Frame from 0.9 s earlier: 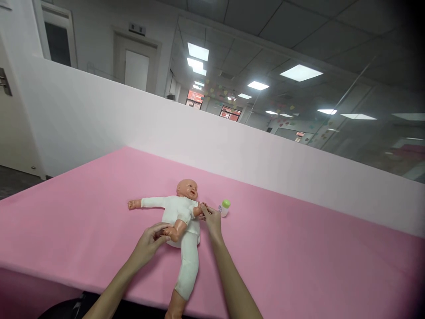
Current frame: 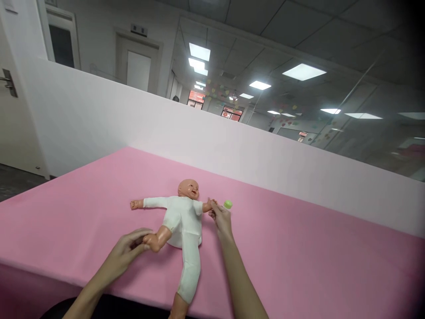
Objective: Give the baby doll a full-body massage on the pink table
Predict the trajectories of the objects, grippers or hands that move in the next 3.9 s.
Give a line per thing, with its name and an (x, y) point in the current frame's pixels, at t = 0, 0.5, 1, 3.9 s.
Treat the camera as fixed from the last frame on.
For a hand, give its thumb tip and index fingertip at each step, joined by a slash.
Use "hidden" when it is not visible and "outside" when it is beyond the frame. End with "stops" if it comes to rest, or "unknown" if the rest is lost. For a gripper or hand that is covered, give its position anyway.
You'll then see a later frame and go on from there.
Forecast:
left hand: (152, 242)/(156, 238) (148, 241)/(154, 237) (118, 280)/(126, 267) (154, 189)/(151, 186)
right hand: (211, 201)/(209, 204) (221, 202)/(221, 205) (229, 210)/(230, 214) (220, 284)/(218, 268)

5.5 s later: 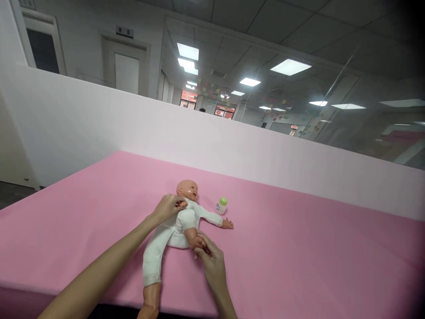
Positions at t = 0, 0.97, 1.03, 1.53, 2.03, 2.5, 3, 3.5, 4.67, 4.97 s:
left hand: (183, 204)/(183, 208) (149, 192)/(147, 191) (159, 192)/(157, 189) (176, 204)/(178, 206) (139, 199)/(136, 199) (179, 202)/(179, 202) (153, 194)/(152, 193) (154, 192)/(152, 190) (147, 191)/(144, 190) (181, 203)/(181, 202)
right hand: (196, 245)/(195, 230) (209, 284)/(209, 266) (207, 272)/(207, 255) (194, 244)/(194, 230) (201, 287)/(201, 267) (193, 252)/(191, 239) (205, 282)/(202, 264) (214, 282)/(210, 263) unknown

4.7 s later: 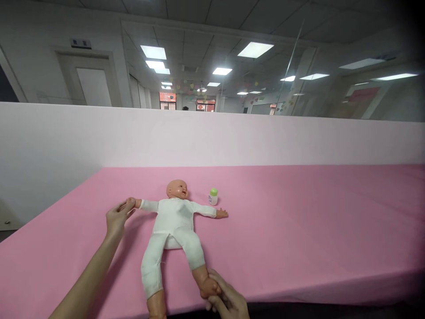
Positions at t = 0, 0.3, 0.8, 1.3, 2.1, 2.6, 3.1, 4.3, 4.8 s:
left hand: (135, 202)/(132, 201) (171, 205)/(171, 203) (146, 201)/(145, 200) (140, 198)/(137, 197) (149, 202)/(148, 200) (128, 210)/(125, 212) (129, 206)/(124, 204) (166, 204)/(165, 202) (175, 185)/(167, 183)

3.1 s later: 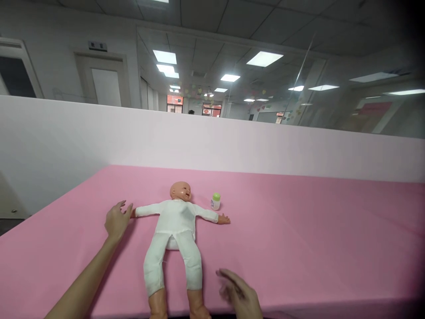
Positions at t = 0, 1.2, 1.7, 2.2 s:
left hand: (132, 204)/(127, 202) (168, 205)/(167, 203) (178, 187)/(171, 184) (184, 195)/(175, 181)
right hand: (226, 279)/(217, 272) (194, 208)/(197, 206) (192, 208)/(197, 221) (191, 203)/(187, 207)

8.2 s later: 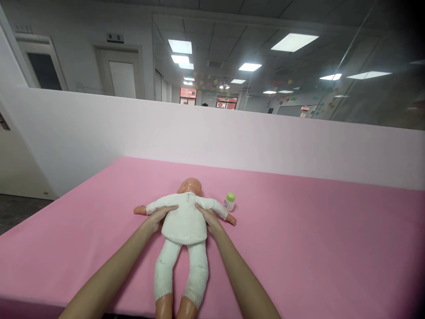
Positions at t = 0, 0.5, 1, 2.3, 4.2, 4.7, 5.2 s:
left hand: (179, 206)/(175, 212) (175, 210)/(183, 202) (185, 202)/(185, 186) (190, 214)/(193, 212) (172, 200)/(190, 190) (167, 206)/(197, 201) (183, 204)/(185, 203)

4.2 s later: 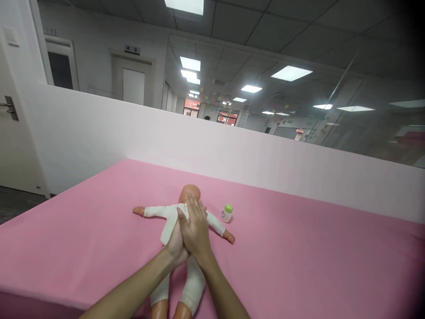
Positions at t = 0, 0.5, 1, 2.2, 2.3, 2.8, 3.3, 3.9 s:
left hand: (177, 205)/(194, 198) (173, 210)/(199, 209) (182, 210)/(185, 210) (182, 216)/(182, 222) (182, 217)/(182, 222) (180, 222)/(181, 229) (183, 225)/(182, 234) (182, 235)/(179, 241)
right hand: (175, 215)/(184, 195) (186, 210)/(188, 197) (194, 209)/(192, 208) (190, 219)/(189, 223) (190, 219)/(189, 223) (191, 223)/(190, 231) (192, 224)/(189, 234) unknown

